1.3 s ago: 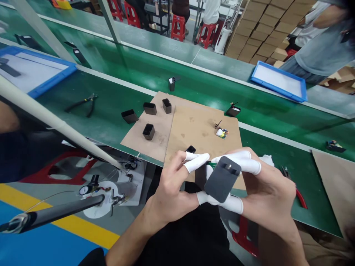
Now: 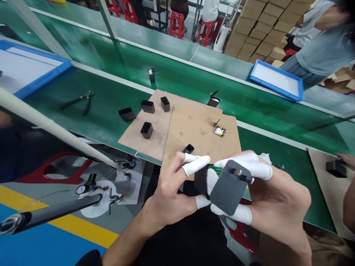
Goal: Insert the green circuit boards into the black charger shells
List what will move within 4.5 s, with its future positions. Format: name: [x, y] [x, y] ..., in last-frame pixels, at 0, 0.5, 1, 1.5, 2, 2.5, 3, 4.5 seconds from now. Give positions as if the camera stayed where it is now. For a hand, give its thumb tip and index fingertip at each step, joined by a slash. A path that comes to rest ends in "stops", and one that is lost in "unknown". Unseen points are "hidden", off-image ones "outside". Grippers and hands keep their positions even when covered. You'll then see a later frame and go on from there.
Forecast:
green circuit board with black plug cover: [225, 186] [220, 181] [235, 169] [234, 176] [234, 197] [234, 199] [234, 195] [229, 193]
left hand: [213, 189]/[212, 159] [216, 193]/[213, 160] [221, 201]/[209, 161] [223, 205]/[212, 164] [211, 194]/[212, 167] [212, 191]/[211, 165] [213, 194]/[212, 166] [213, 195]/[211, 166]
right hand: [215, 200]/[227, 175] [212, 197]/[223, 173] [226, 197]/[237, 160] [225, 207]/[241, 166] [226, 215]/[245, 180] [225, 209]/[237, 186] [221, 208]/[236, 185] [219, 211]/[233, 185]

